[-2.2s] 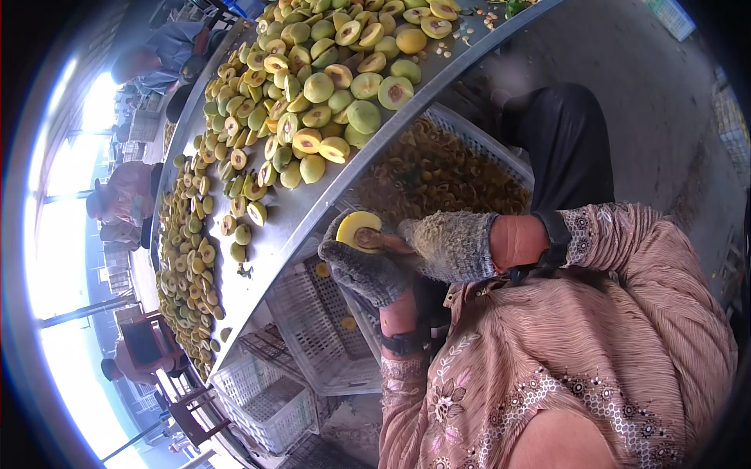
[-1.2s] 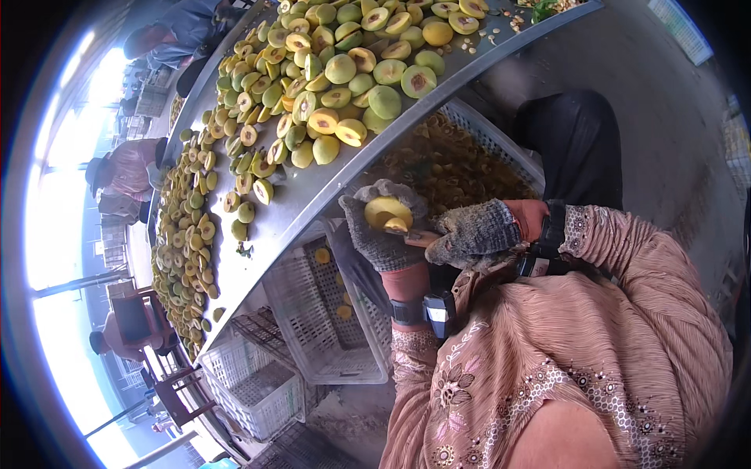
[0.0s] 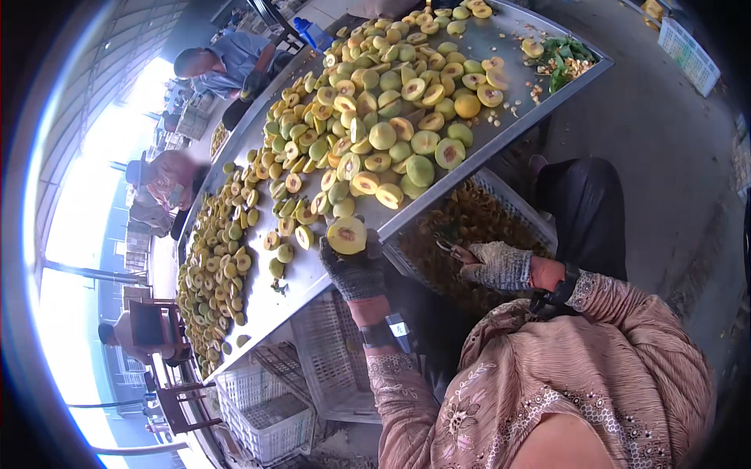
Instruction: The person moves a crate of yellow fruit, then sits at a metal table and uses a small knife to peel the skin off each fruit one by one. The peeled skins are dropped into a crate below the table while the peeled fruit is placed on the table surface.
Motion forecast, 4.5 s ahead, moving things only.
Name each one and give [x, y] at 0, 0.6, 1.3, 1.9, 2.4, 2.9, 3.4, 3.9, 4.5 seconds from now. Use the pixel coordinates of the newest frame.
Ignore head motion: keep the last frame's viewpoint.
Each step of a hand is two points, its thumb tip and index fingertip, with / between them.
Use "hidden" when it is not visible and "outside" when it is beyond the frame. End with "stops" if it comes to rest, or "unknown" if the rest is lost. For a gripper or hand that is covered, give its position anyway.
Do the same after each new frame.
small pitting knife: [455, 250] [417, 267] [426, 279] [430, 289] [434, 293] [483, 258] hidden hidden [412, 277]
yellow-green peach half: [346, 236] [389, 265] [409, 268] [417, 273] [432, 276] [342, 315] hidden hidden hidden
yellow-green peach half: [277, 267] [277, 267] [277, 267] [277, 267] [277, 267] [277, 267] [277, 267] [296, 269] [340, 272]
left hand: [320, 243]/[341, 224] [360, 264]/[373, 243] [377, 274]/[384, 256] [404, 261]/[406, 250] [429, 267]/[426, 251] [327, 310]/[332, 302] [284, 280]/[262, 273] [330, 249]/[316, 238] [308, 279]/[333, 254]
right hand: [466, 278]/[475, 269] [430, 291]/[433, 276] [429, 298]/[419, 280] [445, 306]/[439, 317] [450, 317]/[434, 317] [494, 279]/[502, 274] [500, 270]/[506, 269] [504, 280]/[499, 276] [423, 305]/[419, 282]

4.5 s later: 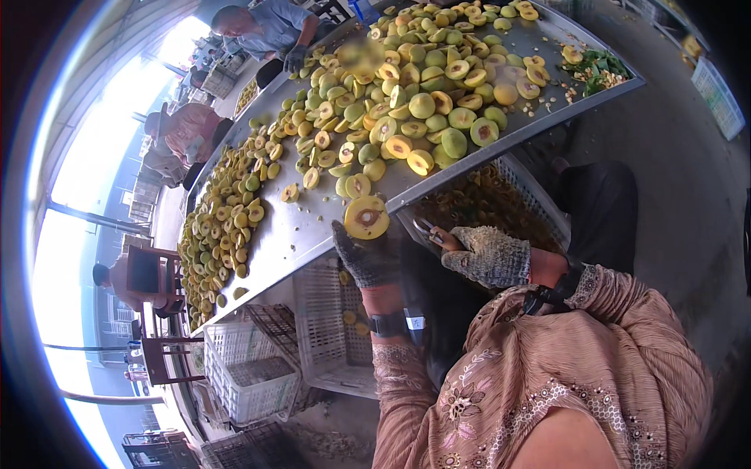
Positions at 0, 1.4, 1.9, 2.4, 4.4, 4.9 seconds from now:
small pitting knife: [437, 234] [445, 260] [450, 263] [494, 228] [442, 243] [451, 248]
yellow-green peach half: [366, 218] [434, 233] [445, 239] [383, 252] hidden hidden
yellow-green peach half: [358, 185] [358, 185] [358, 185] [358, 185] [429, 226] [437, 233]
left hand: [330, 224]/[359, 205] [418, 236]/[412, 215] [403, 223]/[430, 214] [351, 246]/[376, 233] [421, 226]/[400, 221] [418, 218]/[429, 212]
right hand: [445, 262]/[442, 242] [453, 295]/[448, 286] [459, 292]/[452, 290] [490, 247]/[495, 253] [442, 262]/[443, 255] [458, 268]/[467, 285]

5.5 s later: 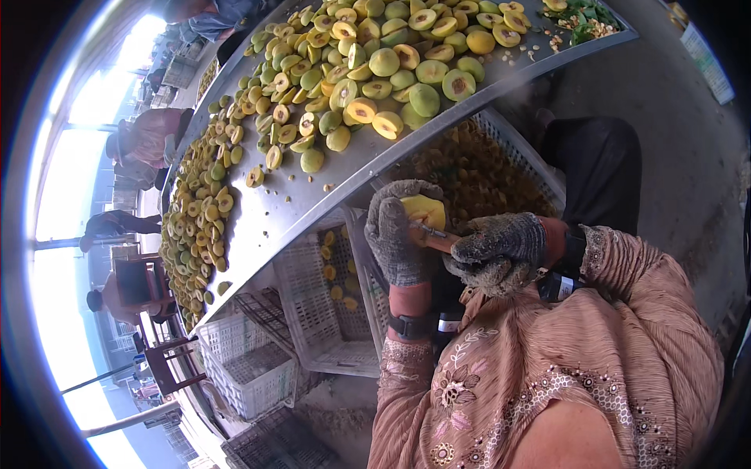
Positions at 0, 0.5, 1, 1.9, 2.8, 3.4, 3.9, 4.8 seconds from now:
small pitting knife: [432, 237] [451, 203] [488, 193] [425, 194] [464, 85] [412, 199] [409, 202] [432, 231]
yellow-green peach half: [424, 215] [392, 213] hidden hidden hidden hidden hidden hidden
yellow-green peach half: [312, 161] [312, 161] [312, 161] [353, 190] [344, 180] [392, 183] [387, 192] [416, 202]
left hand: [389, 205]/[414, 191] [351, 209]/[377, 191] [306, 237]/[275, 229] [320, 189]/[336, 172] [322, 187]/[323, 168] [370, 188]/[371, 175] [366, 198]/[357, 185] [413, 192]/[407, 175]
right hand: [450, 248]/[453, 272] [460, 227]/[459, 221] [499, 208]/[487, 191] [437, 222]/[443, 222] [450, 100]/[458, 92] [423, 229]/[413, 220] [418, 228]/[410, 209] [456, 272]/[453, 265]

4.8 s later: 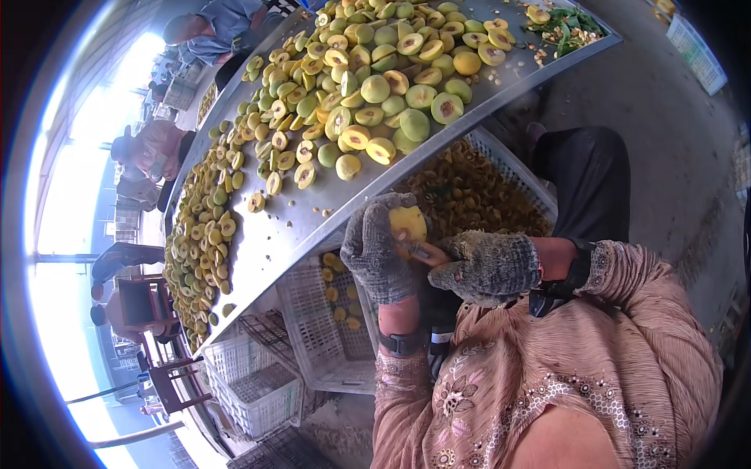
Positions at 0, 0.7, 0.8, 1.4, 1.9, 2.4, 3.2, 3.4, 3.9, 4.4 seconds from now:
small pitting knife: [424, 252] [473, 226] [467, 227] [456, 199] [402, 232] [434, 233] [467, 246] [448, 248] [476, 227] hidden
yellow-green peach half: [347, 166] [347, 166] [347, 166] [335, 178] [374, 221] [409, 213] [455, 227] [354, 239] hidden hidden
left hand: [403, 217]/[397, 201] [311, 256]/[287, 253] [315, 234]/[287, 224] [327, 181]/[332, 170] [337, 221]/[365, 202] [406, 209]/[400, 194] [452, 210]/[442, 186] [360, 227]/[344, 214] [286, 240]/[259, 239] [318, 171]/[306, 169]
right hand: [448, 290]/[445, 284] [476, 242]/[489, 247] [473, 244]/[487, 248] [464, 226]/[469, 236] [415, 258]/[412, 242] [438, 255]/[443, 257] [483, 244]/[484, 269] [476, 260]/[469, 254] [478, 244]/[479, 229] [472, 242]/[477, 234]

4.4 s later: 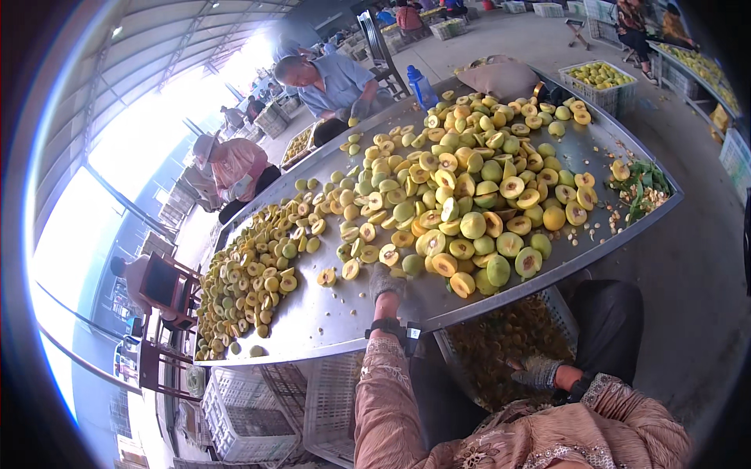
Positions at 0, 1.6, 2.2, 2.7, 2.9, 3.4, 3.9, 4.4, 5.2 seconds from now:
small pitting knife: hidden [462, 375] [470, 382] [478, 392] [478, 385] [480, 385] [482, 385] [487, 386] [490, 383]
yellow-green peach half: hidden [454, 369] [460, 367] [466, 384] [470, 374] [473, 369] [477, 370] [484, 369] [498, 365]
left hand: [395, 274]/[384, 267] [433, 353]/[443, 341] [439, 349]/[450, 346] [453, 354]/[466, 355] [450, 352]/[462, 349] [447, 350]/[461, 349] [445, 345]/[465, 342] [474, 350]/[470, 343] [475, 357]/[477, 343]
right hand: [511, 377]/[516, 369] [463, 391]/[458, 384] [474, 402]/[474, 412] [490, 402]/[491, 415] [481, 400]/[474, 403] [483, 400]/[475, 410] [485, 401]/[471, 402] [493, 405]/[483, 401] [492, 398]/[484, 397]

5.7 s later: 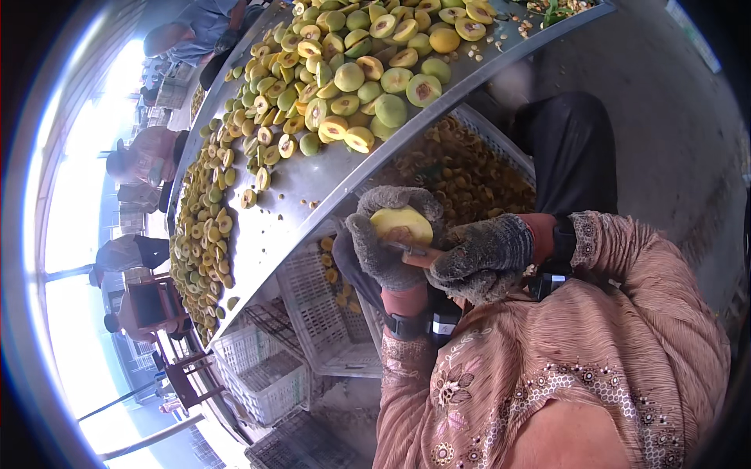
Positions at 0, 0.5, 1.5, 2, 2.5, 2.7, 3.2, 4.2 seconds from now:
small pitting knife: [417, 254] [471, 224] [423, 186] [387, 213] [406, 233] [408, 233] [400, 222] [404, 224]
yellow-green peach half: [359, 138] [359, 138] [315, 181] [349, 208] [379, 221] [383, 218] [376, 221] [380, 213]
left hand: [339, 220]/[375, 189] [292, 253]/[279, 251] [297, 178]/[312, 166] [315, 214]/[339, 183] [353, 205]/[371, 195] [358, 203]/[370, 195] [337, 224]/[365, 194] [343, 207]/[373, 191]
right hand: [442, 270]/[430, 277] [467, 235]/[470, 220] [437, 214]/[441, 202] [403, 236]/[407, 221] [414, 255]/[415, 249] [408, 253]/[409, 255] [411, 247]/[416, 254] [407, 248]/[420, 265]

